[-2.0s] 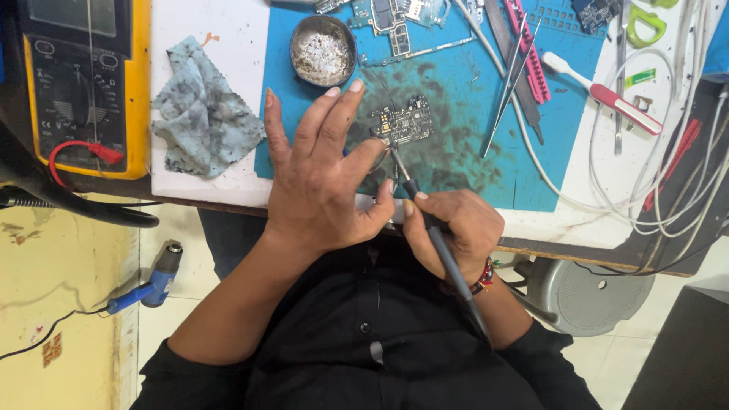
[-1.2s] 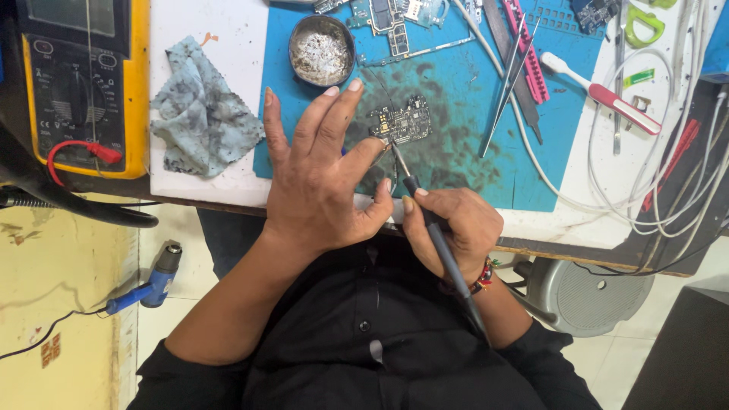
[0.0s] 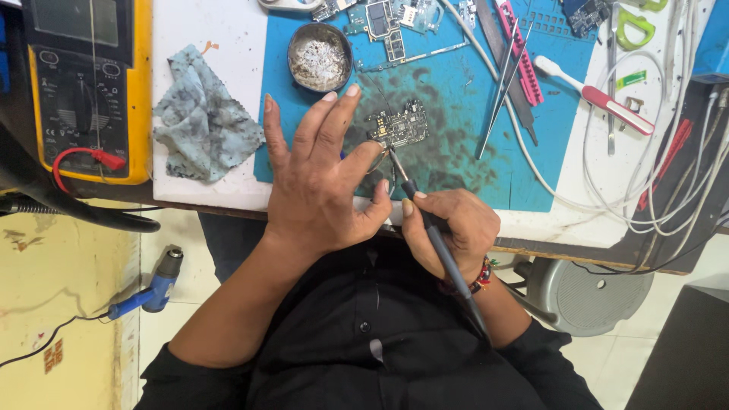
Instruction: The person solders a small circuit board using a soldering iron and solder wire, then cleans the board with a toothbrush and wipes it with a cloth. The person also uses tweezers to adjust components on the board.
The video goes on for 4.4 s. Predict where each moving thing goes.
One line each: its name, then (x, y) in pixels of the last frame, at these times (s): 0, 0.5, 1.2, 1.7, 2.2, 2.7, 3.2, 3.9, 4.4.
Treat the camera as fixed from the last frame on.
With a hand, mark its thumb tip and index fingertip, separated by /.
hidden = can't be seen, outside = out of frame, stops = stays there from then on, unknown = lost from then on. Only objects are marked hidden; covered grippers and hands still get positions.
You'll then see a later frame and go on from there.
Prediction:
left hand: (386, 184)/(370, 156) (384, 183)/(369, 157) (389, 191)/(369, 156) (372, 187)/(368, 152) (371, 186)/(368, 152) (370, 185)/(367, 153) (368, 178)/(366, 153) stops

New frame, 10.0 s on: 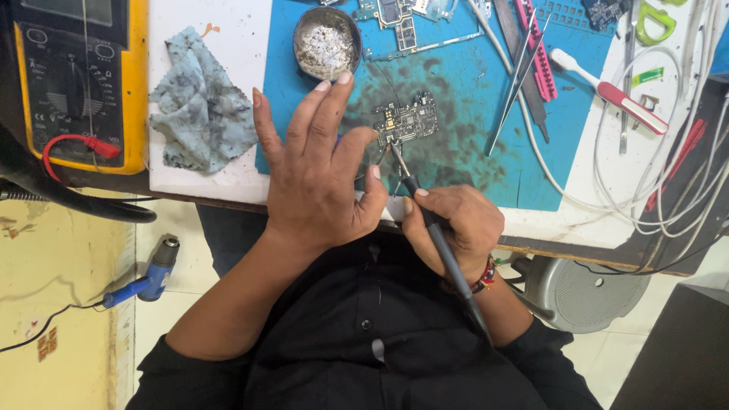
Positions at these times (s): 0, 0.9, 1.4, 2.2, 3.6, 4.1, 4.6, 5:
right hand: (410, 201)/(423, 195) (402, 204)/(414, 197) (400, 203)/(412, 196) (394, 201)/(411, 190) (399, 202)/(416, 194) (404, 203)/(418, 194) (404, 205)/(417, 196) (410, 203)/(425, 199)

